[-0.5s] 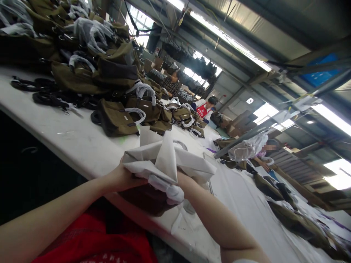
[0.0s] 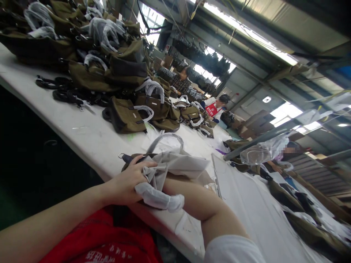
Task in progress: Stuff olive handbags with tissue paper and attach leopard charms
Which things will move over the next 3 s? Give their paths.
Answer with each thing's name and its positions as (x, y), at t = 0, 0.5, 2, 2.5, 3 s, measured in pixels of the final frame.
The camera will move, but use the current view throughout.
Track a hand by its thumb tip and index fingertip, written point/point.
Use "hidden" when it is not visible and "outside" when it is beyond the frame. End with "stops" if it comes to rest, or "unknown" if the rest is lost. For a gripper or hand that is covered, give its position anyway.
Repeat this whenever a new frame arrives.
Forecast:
olive handbag with wrapped handles: (151, 183) (154, 188) (149, 184) (145, 182) (172, 199)
white tissue paper sheet: (173, 167) (181, 162) hidden hidden (197, 177)
left hand: (147, 192)/(147, 197) (147, 185)/(148, 183) (131, 199)/(128, 171) (122, 188)/(121, 166) (171, 185)/(173, 179)

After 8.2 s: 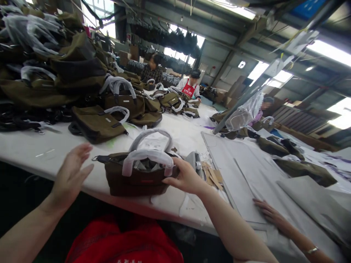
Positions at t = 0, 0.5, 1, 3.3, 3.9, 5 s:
olive handbag with wrapped handles: (138, 175) (144, 180) (148, 182) (147, 171) (138, 177) (145, 181)
white tissue paper sheet: (144, 164) (150, 174) (150, 174) hidden hidden hidden
left hand: (102, 166)/(98, 148) (143, 164)/(145, 164) (135, 149)/(137, 180) (124, 165)/(122, 145) (140, 152)/(140, 150) (157, 164)/(151, 159)
right hand: (163, 179)/(164, 165) (171, 170)/(165, 179) (186, 155)/(177, 163) (184, 164)/(182, 156) (163, 158)/(160, 162) (181, 170)/(188, 154)

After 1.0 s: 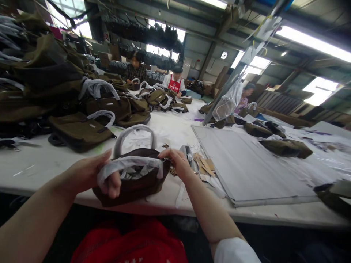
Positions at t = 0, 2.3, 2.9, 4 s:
olive handbag with wrapped handles: (133, 180) (131, 170) (122, 177) (129, 180)
left hand: (115, 151)/(120, 180) (106, 168)/(100, 148) (120, 153)/(122, 151) (139, 161)/(135, 158)
right hand: (170, 149)/(163, 158) (168, 158)/(166, 150) (146, 155)/(145, 159) (164, 163)/(170, 148)

